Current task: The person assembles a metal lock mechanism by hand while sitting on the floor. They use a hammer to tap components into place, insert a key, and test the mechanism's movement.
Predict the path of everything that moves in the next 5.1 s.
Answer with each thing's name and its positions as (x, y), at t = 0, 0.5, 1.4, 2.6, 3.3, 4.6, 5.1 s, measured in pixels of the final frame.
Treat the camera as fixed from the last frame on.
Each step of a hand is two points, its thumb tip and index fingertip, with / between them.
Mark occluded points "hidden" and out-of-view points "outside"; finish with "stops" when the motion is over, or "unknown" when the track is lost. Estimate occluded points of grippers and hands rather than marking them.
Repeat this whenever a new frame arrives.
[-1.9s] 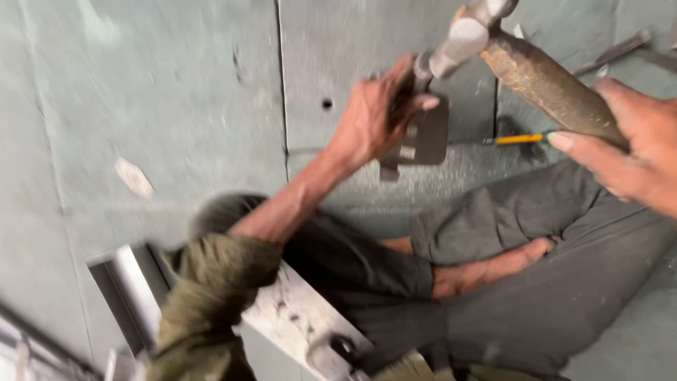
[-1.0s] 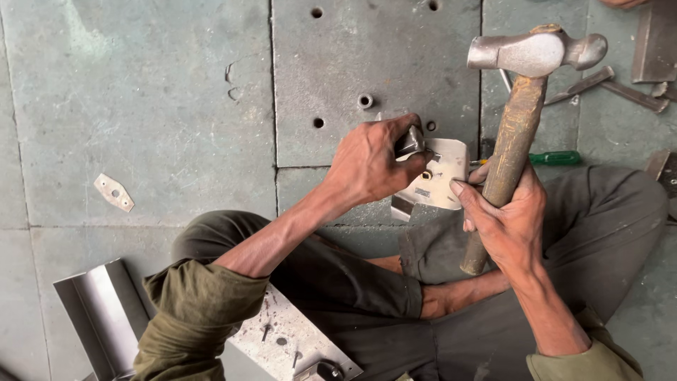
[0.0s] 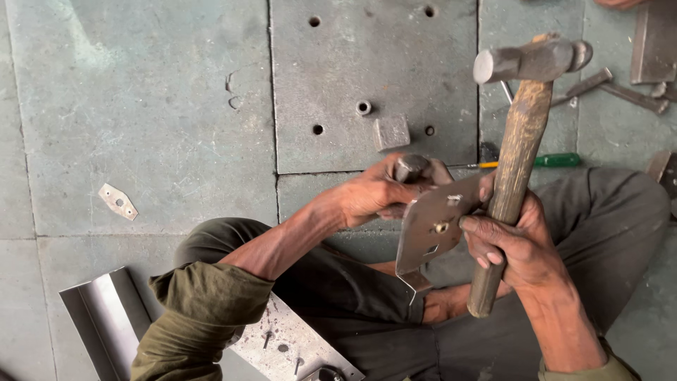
ball-peen hammer with wooden handle: (520, 143) (531, 154) (469, 161) (428, 151) (426, 101) hidden hidden
short steel punch: (411, 168) (430, 141) hidden hidden hidden hidden hidden
rounded steel plate with brass hub: (438, 226) (459, 241) (341, 137) (367, 147) (361, 172) (271, 329) (280, 329)
rectangular lock base plate with studs: (286, 345) (286, 345) (286, 345) (286, 345) (286, 345) (197, 375) (214, 367)
left hand: (432, 199)/(439, 196) (440, 152)/(433, 148) (327, 127)/(326, 137) (355, 128)/(352, 143) (353, 240)/(359, 212) (241, 345)/(262, 338) (258, 358)/(257, 321)
right hand: (469, 222)/(484, 199) (483, 223)/(493, 199) (485, 205)/(495, 151) (458, 188)/(440, 147) (427, 185)/(430, 162) (291, 320)/(295, 290) (306, 304)/(315, 289)

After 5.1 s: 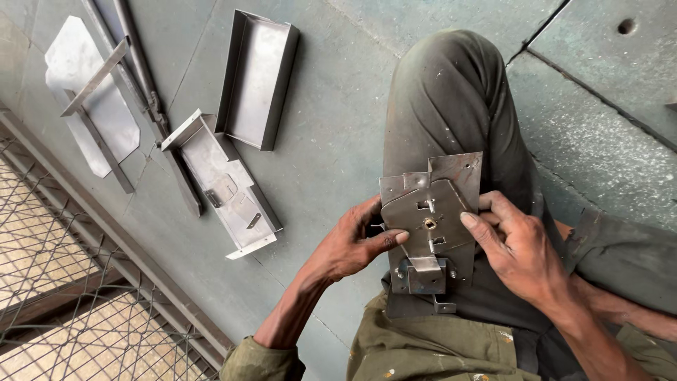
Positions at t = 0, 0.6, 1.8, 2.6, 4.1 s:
rounded steel plate with brass hub: (429, 223) (430, 223) (502, 237) (512, 249) (513, 254)
rectangular lock base plate with studs: (432, 233) (432, 233) (513, 245) (524, 254) (523, 263)
left hand: (407, 236)/(410, 200) (404, 211)/(411, 206) (479, 218)/(487, 210) (490, 228)/(498, 218) (483, 263)/(500, 218)
right hand: (471, 219)/(479, 209) (465, 237)/(473, 212) (536, 258)/(541, 228) (542, 273)/(554, 237) (560, 259)/(556, 238)

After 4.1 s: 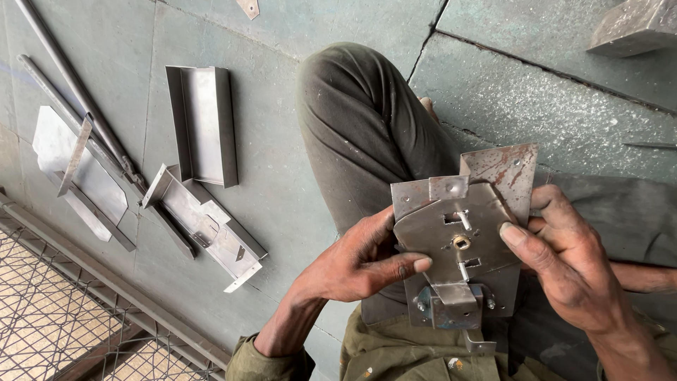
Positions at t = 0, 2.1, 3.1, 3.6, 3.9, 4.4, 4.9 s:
rounded steel plate with brass hub: (459, 241) hidden (434, 183) (265, 202) (245, 184) (374, 152) (492, 185)
rectangular lock base plate with studs: (460, 252) hidden (438, 199) (272, 206) (254, 192) (400, 191) (530, 225)
diamond-shaped plate with three holes: (249, 6) (249, 6) (249, 6) (249, 6) (284, 6) (436, 186) (530, 203)
left hand: (417, 262)/(434, 209) (392, 242)/(386, 219) (364, 227)/(368, 158) (232, 200)/(261, 183) (215, 185)/(240, 169) (347, 161)/(385, 135) (487, 188)/(501, 155)
right hand: (512, 234)/(507, 212) (312, 277)/(310, 265) (510, 166)/(504, 152) outside (292, 7)/outside (476, 189)/(460, 112) (569, 224)/(562, 143)

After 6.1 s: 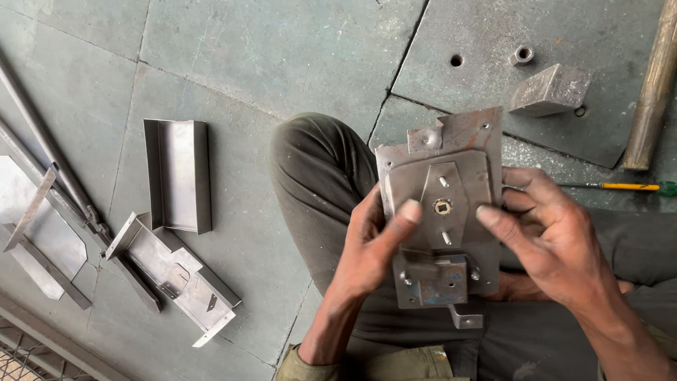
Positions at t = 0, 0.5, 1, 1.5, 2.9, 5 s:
rounded steel plate with brass hub: (442, 206) (456, 218) (577, 276) (649, 282) (676, 277) hidden
rectangular lock base plate with studs: (444, 217) (458, 224) (576, 285) (645, 295) (671, 286) hidden
diamond-shaped plate with three holes: (443, 206) (456, 218) (565, 275) (630, 280) (662, 277) hidden
left hand: (417, 211)/(421, 174) (414, 229)/(418, 198) (545, 265)/(527, 243) (639, 264)/(623, 259) (668, 286)/(662, 258) unknown
right hand: (489, 214)/(495, 179) (505, 221)/(501, 206) (649, 299)/(632, 282) outside outside unknown

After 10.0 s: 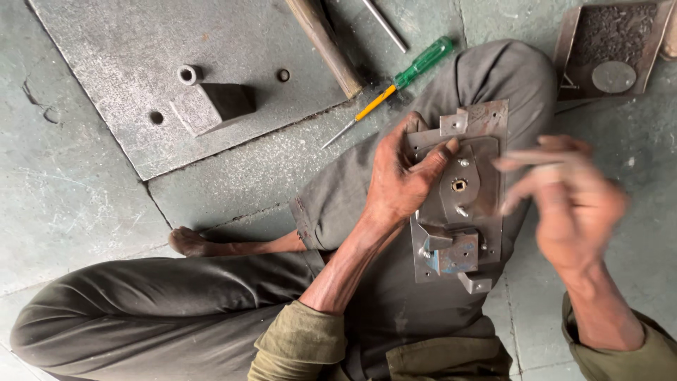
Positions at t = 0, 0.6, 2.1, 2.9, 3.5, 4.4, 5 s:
rounded steel plate with brass hub: (459, 185) (455, 188) (417, 178) (390, 143) (450, 182) (454, 186) (470, 201)
rectangular lock base plate with studs: (459, 196) (455, 200) (428, 180) (405, 134) (448, 198) (455, 197) (474, 203)
diamond-shaped plate with three holes: (460, 185) (456, 188) (417, 178) (389, 144) (451, 182) (457, 186) (472, 201)
small steel nut: (459, 210) (456, 213) (419, 208) (379, 176) (451, 209) (454, 214) (464, 226)
small steel nut: (464, 163) (458, 164) (414, 153) (386, 117) (459, 157) (461, 161) (478, 183)
left hand: (455, 145)/(438, 146) (448, 146)/(436, 144) (398, 133)/(383, 122) (366, 215)/(341, 218) (436, 204)/(432, 184) (445, 201)/(441, 180) (447, 221)/(422, 201)
right hand: (537, 173)/(515, 152) (528, 163)/(508, 149) (462, 216)/(467, 181) (416, 208)/(424, 193) (475, 229)/(480, 211) (472, 223)/(496, 188) (478, 216)/(496, 186)

